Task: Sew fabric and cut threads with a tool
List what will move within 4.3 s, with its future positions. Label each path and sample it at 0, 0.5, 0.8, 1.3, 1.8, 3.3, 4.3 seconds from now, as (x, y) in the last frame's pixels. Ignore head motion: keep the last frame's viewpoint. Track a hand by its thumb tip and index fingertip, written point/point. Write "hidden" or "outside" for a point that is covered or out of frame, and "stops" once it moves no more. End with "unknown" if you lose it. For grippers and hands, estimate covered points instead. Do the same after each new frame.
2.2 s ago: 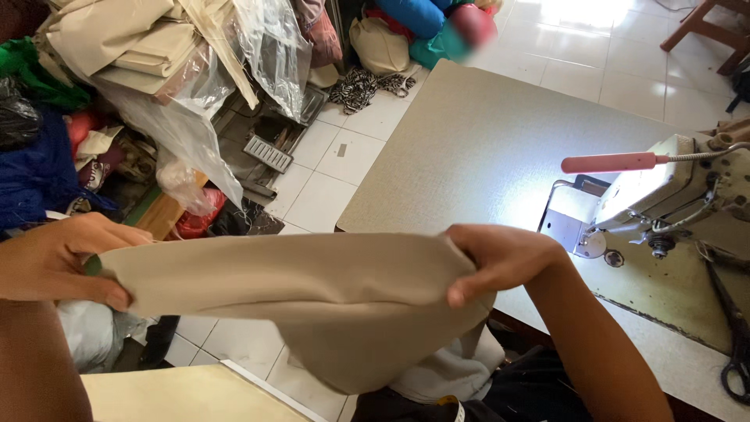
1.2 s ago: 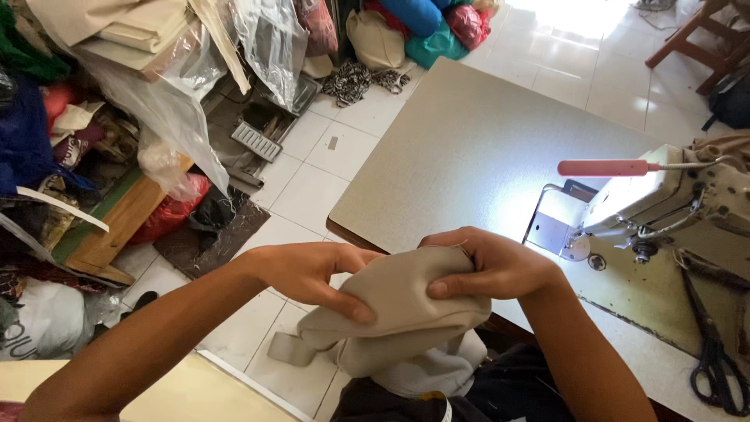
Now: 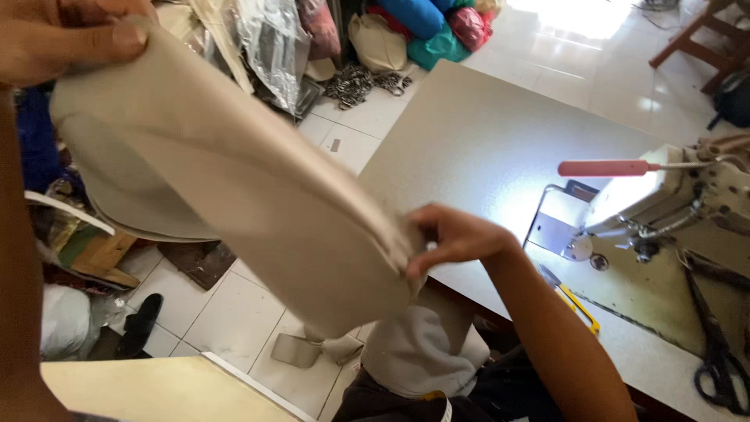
beige zippered fabric bag piece: (240, 188) (371, 163) (393, 175) (407, 230) (420, 217) (418, 219) (412, 262)
right hand: (414, 270)/(405, 255) (485, 164)/(467, 146) (501, 181)/(482, 159) (512, 167)/(517, 155) (526, 230)/(553, 209) (489, 298)/(484, 284) (483, 198)/(499, 188)

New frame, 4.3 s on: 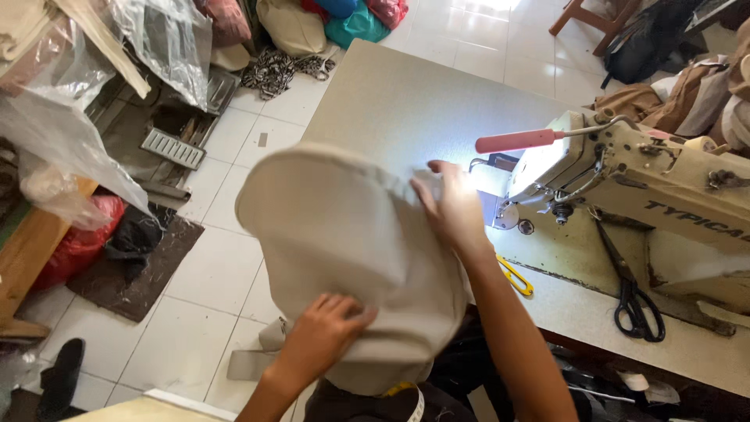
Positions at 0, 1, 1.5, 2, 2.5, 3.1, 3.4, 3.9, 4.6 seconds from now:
beige zippered fabric bag piece: (352, 264) (355, 279) (356, 279) (365, 296) (398, 329) (393, 323) (367, 316) (323, 326) (370, 306)
left hand: (354, 324)/(373, 313) (392, 293)/(402, 263) (391, 295)/(402, 265) (354, 246)/(347, 222) (321, 334)/(334, 301) (284, 328)/(295, 320) (210, 296)/(198, 331) (140, 298)/(135, 312) (152, 280)/(135, 260)
right hand: (413, 187)/(427, 174) (407, 208)/(410, 192) (416, 210)/(417, 192) (432, 281)/(412, 223) (487, 267)/(477, 244) (506, 272)/(492, 257) (503, 283)/(483, 256) (483, 351)/(488, 337) (514, 307)/(513, 266)

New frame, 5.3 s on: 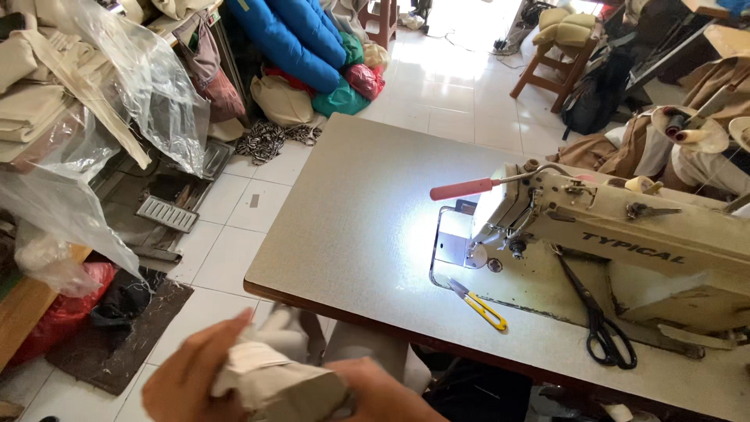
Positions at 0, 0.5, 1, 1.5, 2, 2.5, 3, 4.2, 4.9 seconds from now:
beige zippered fabric bag piece: (281, 381) (264, 347) (241, 335) (276, 340) (334, 321) (251, 314) (294, 317) (333, 245) (334, 238)
right hand: (318, 416)/(317, 401) (387, 309)/(369, 274) (383, 314)/(365, 276) (317, 312)/(306, 297) (436, 291)/(421, 250) (321, 368)/(345, 371) (395, 271)/(379, 260) (498, 293)/(507, 285) (465, 256)/(472, 251)

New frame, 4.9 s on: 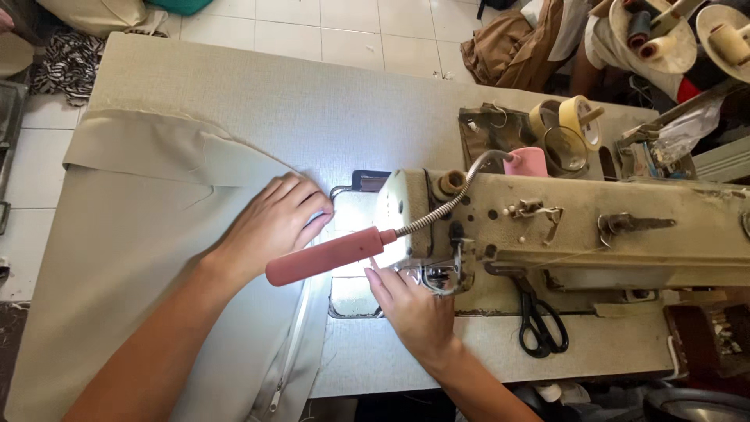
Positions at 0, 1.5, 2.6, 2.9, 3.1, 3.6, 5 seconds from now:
beige zippered fabric bag piece: (176, 264) (185, 258) (218, 231) (211, 248) (215, 292) (183, 319) (183, 319)
left hand: (329, 217)/(327, 214) (330, 249)/(341, 213) (358, 226)/(384, 195) (360, 226)/(383, 196) (343, 226)/(363, 195) outside outside
right hand: (368, 275)/(377, 267) (306, 381)/(288, 358) (370, 334)/(358, 319) (375, 336)/(361, 319) (373, 401)/(382, 404) outside outside

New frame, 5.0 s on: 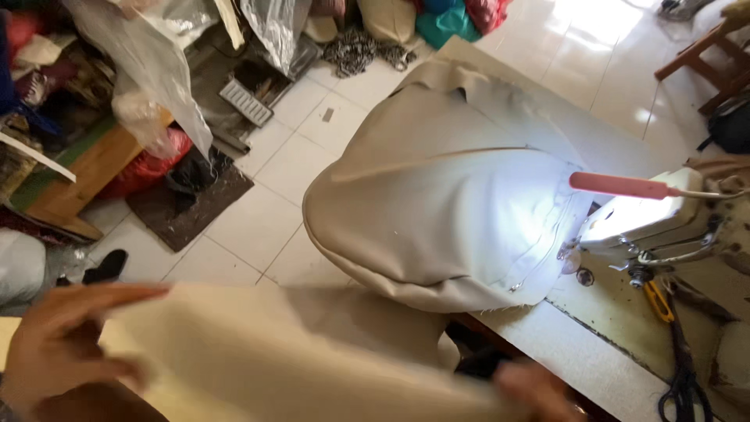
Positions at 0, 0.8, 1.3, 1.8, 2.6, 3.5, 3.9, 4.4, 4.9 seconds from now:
rounded beige fabric panel: (311, 358) (470, 330) (438, 116) outside (397, 291) (452, 108) (498, 171) (497, 156) (529, 143)
left hand: (159, 353)/(176, 289) (400, 229)/(373, 214) outside/(239, 5) outside (315, 226)/(295, 192) unknown
right hand: (507, 399)/(507, 341) (483, 203)/(475, 201) outside unknown

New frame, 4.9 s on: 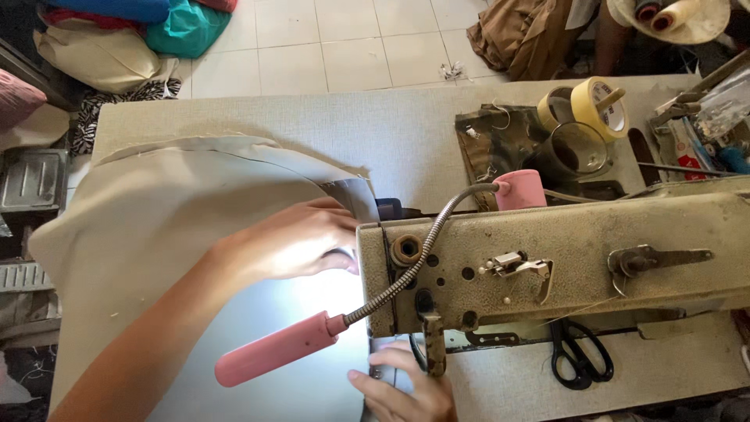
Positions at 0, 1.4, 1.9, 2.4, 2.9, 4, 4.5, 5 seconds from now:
rounded beige fabric panel: (199, 287) (215, 290) (221, 293) (222, 297) (219, 300) (209, 304) (208, 312) (187, 361)
left hand: (361, 273)/(354, 269) (357, 254)/(373, 251) (366, 242)/(363, 252) (373, 245)/(375, 247) (361, 239)/(371, 238) (364, 243)/(390, 228) (362, 268)/(376, 234) (377, 379)/(364, 320)
right hand: (362, 379)/(351, 374) (400, 366)/(380, 358) (407, 351)/(391, 336) (399, 356)/(387, 341) (400, 354)/(391, 343) (392, 364)/(384, 346) (392, 365)/(383, 345) (394, 378)/(381, 355)

